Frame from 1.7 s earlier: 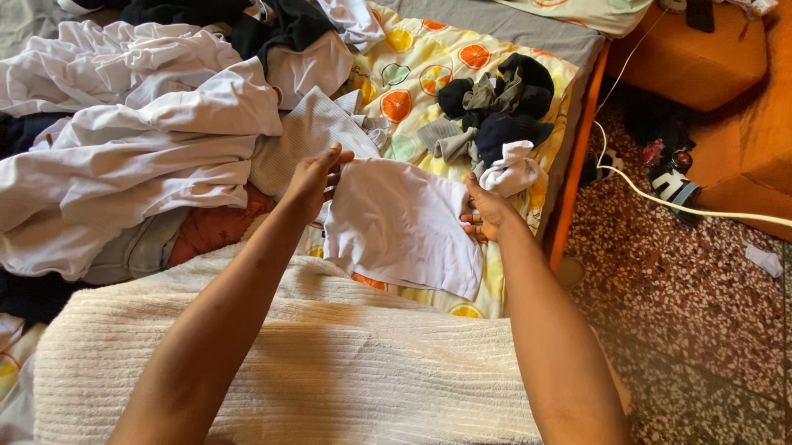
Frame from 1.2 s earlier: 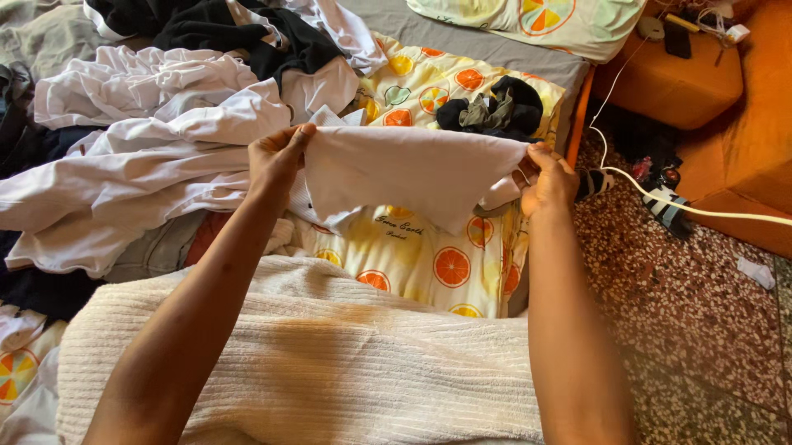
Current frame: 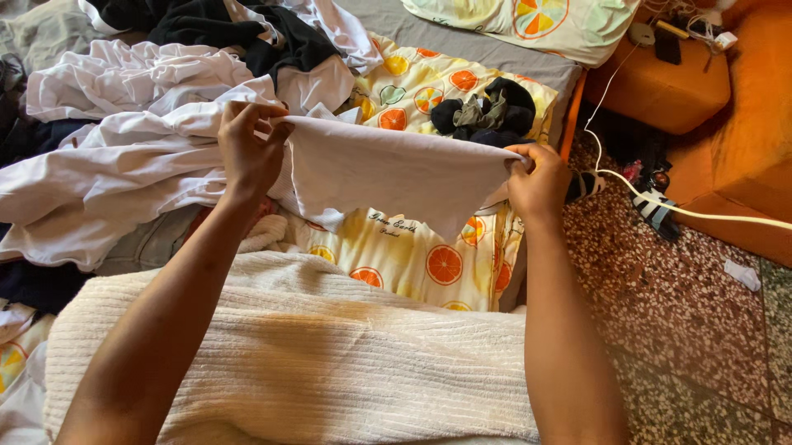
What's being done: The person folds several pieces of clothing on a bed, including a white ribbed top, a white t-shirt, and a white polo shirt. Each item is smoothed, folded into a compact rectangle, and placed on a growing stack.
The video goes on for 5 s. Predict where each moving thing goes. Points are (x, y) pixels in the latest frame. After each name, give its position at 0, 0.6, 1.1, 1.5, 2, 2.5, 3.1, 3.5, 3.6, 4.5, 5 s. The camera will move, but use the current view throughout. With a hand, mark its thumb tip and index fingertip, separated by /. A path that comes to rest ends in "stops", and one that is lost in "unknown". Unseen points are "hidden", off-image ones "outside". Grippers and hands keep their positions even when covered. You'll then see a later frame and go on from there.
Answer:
small white tank top: (396, 171) (399, 205) (404, 179) (407, 258) (404, 220) (405, 216) (400, 211) (388, 187) (395, 183) (380, 195) (362, 181)
left hand: (289, 123)/(283, 109) (305, 180)/(305, 168) (284, 174)/(290, 164) (312, 262)/(325, 253) (318, 193)/(320, 180) (371, 272)/(376, 230) (377, 260)/(373, 221) (365, 207)/(368, 203) (355, 196)/(357, 204) (345, 190)/(356, 196) (348, 195)/(351, 192)
right hand: (514, 162)/(509, 151) (502, 186)/(492, 176) (525, 184)/(513, 173) (504, 254)/(484, 234) (489, 202)/(501, 179) (435, 252)/(410, 211) (415, 224)/(412, 195) (405, 194)/(391, 185) (412, 191)/(393, 184) (424, 199)/(409, 189) (406, 189)/(389, 195)

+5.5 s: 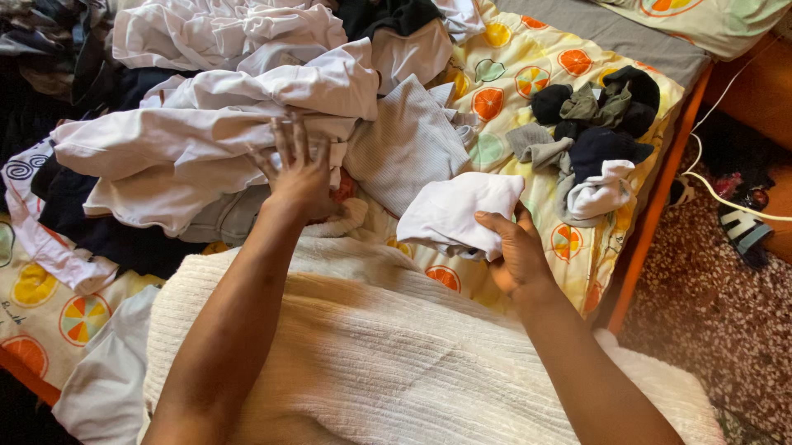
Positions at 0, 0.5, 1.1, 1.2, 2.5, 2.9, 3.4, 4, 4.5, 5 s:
small white tank top: (460, 213) (412, 211) (335, 169) stops
white polo shirt with brown trim: (223, 133) (230, 97) (172, 94) (173, 97) (229, 111) (233, 110) (234, 105) (325, 155) (524, 113) (476, 216)
left hand: (350, 214)/(327, 132) (236, 91)/(226, 80) (171, 83)/(170, 80) (174, 85)/(171, 82) (205, 84)/(195, 93) (187, 88)/(184, 84) (168, 82)/(151, 74) (420, 281)/(430, 267) (425, 225)/(445, 227) (387, 158)/(408, 158)
right hand: (480, 217)/(496, 191) (453, 224)/(464, 200) (379, 207)/(379, 204) (388, 216)/(386, 214) (396, 233)/(388, 231) (397, 232)/(389, 230) (404, 226)/(398, 228) (373, 154)/(371, 150) (686, 100)/(603, 87) (586, 223)/(563, 208)

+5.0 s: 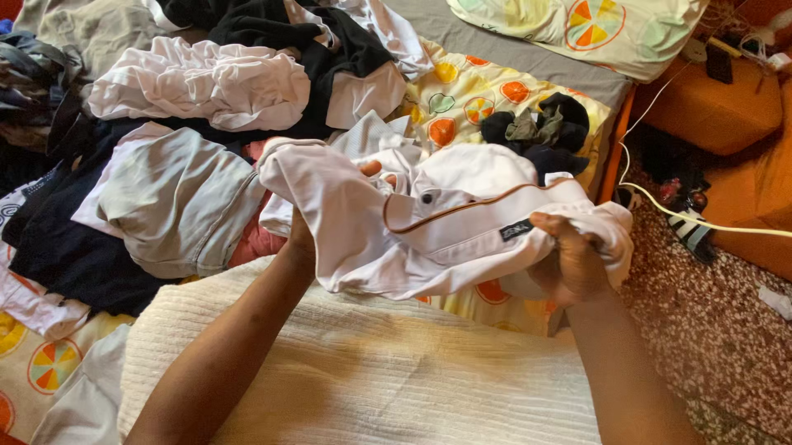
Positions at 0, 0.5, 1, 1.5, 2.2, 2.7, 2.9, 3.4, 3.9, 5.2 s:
white polo shirt with brown trim: (445, 222) (398, 236) (391, 250) (399, 250) (438, 250) (452, 251) (451, 250) (449, 247) (424, 243) (527, 225)
left hand: (361, 176)/(380, 176) (283, 165)/(306, 159) (304, 182)/(291, 168) (385, 264)/(376, 252) (392, 254)/(398, 255) (387, 249)/(393, 250) (384, 234)/(386, 243) (383, 230)/(377, 218) (360, 194)/(393, 205) (401, 230)/(401, 239)
right hand: (540, 219)/(521, 208) (476, 302)/(468, 292) (453, 284)/(456, 254) (470, 250)/(465, 246) (570, 212)/(559, 205) (599, 210)/(584, 201) (593, 209)/(577, 201) (586, 208)/(574, 199) (449, 312)/(433, 313) (664, 178)/(637, 163)

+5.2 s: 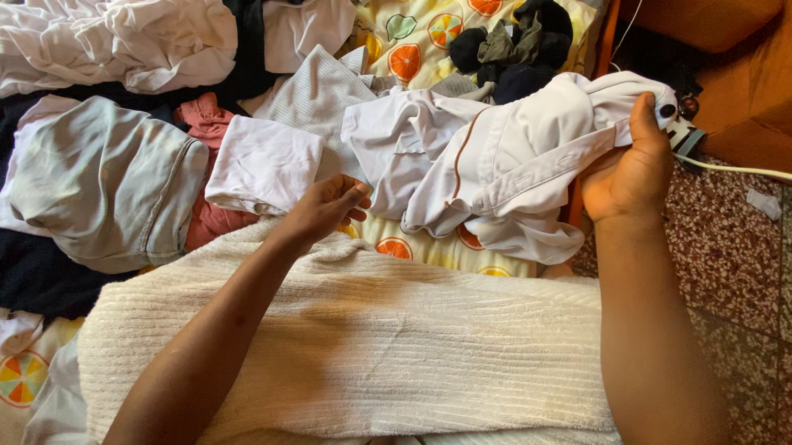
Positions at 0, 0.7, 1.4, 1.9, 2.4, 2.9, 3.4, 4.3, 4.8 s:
white polo shirt with brown trim: (501, 167) (430, 184) (465, 177) (438, 196) (415, 210) (399, 201) (436, 188) (430, 217) (443, 207)
left hand: (363, 186)/(365, 196) (399, 223)/(400, 216) (341, 170)/(342, 168) (408, 245)/(394, 166) (370, 194)/(385, 194) (350, 168)/(373, 175) (411, 244)/(428, 209) (393, 222)/(390, 203) (414, 238)/(420, 242)
right hand: (652, 97)/(621, 81) (427, 191)/(411, 205) (577, 110)/(538, 111) (474, 172)/(434, 203) (452, 197)/(439, 183) (451, 172)/(448, 169) (414, 210)/(414, 191) (409, 220)/(410, 207) (422, 167)/(414, 148)

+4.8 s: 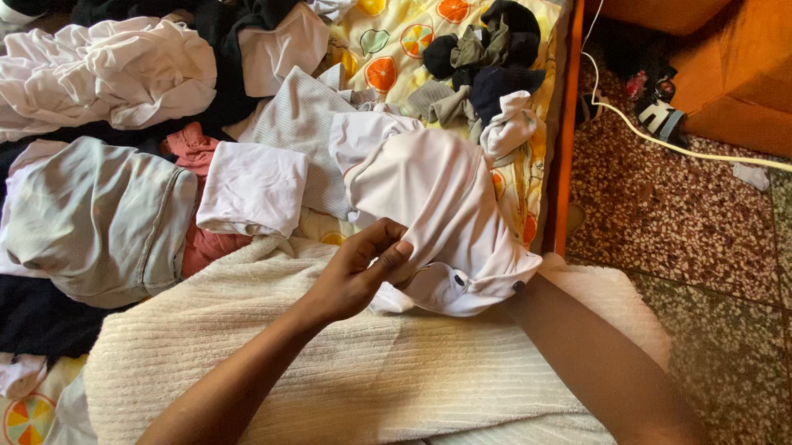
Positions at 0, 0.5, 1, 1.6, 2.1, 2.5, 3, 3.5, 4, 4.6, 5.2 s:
white polo shirt with brown trim: (433, 216) (446, 218) (476, 204) (402, 207) (410, 196) (427, 189) (373, 204) (346, 181) (386, 202) (379, 218) (324, 201)
left hand: (406, 250)/(412, 253) (421, 255)/(428, 263) (493, 341)/(471, 234) (331, 146)/(339, 131) (302, 186)/(283, 167) (394, 251)/(371, 222) (300, 171)/(335, 167) (130, 144)/(172, 122) (288, 168)/(270, 163) (402, 240)/(410, 246) (332, 180)/(348, 178)
right hand: (410, 179)/(401, 161) (412, 178)/(396, 151) (431, 169)/(410, 135) (389, 211)/(369, 187) (504, 110)/(503, 104) (513, 97)/(492, 95) (402, 193)/(430, 164) (472, 154)/(453, 136) (435, 145)/(422, 137) (336, 312)/(319, 299) (348, 269)/(343, 213)

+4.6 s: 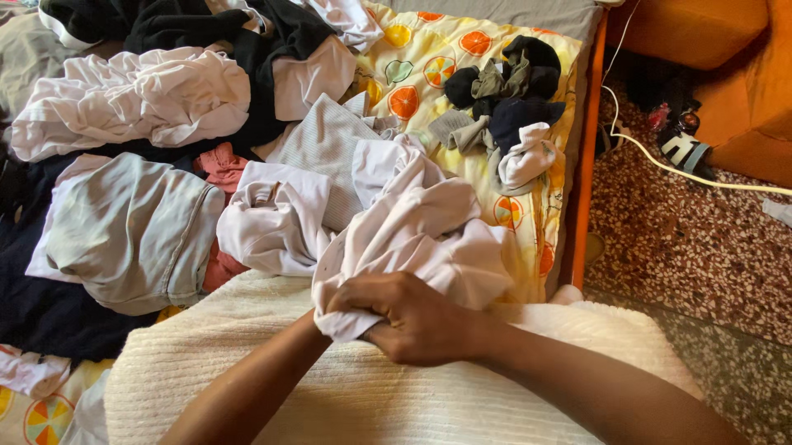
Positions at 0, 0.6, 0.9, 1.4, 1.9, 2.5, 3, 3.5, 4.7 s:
white polo shirt with brown trim: (396, 235) (343, 217) (350, 231) (352, 230) (353, 244) (449, 191) (446, 213) (418, 235) (408, 232)
left hand: (418, 257)/(426, 263) (351, 196)/(367, 195) (364, 214)/(381, 211) (357, 217)/(376, 212) (370, 215)/(393, 211) (322, 185)/(336, 176) (390, 243)/(391, 246) (381, 227)/(385, 203) (382, 259)/(389, 288)
right hand: (350, 328)/(333, 315) (363, 285)/(360, 230) (389, 246)/(386, 224) (389, 258)/(366, 256) (356, 281)/(333, 283) (577, 117)/(561, 114) (547, 111)/(499, 115) (473, 165)/(442, 162) (398, 252)/(383, 246)

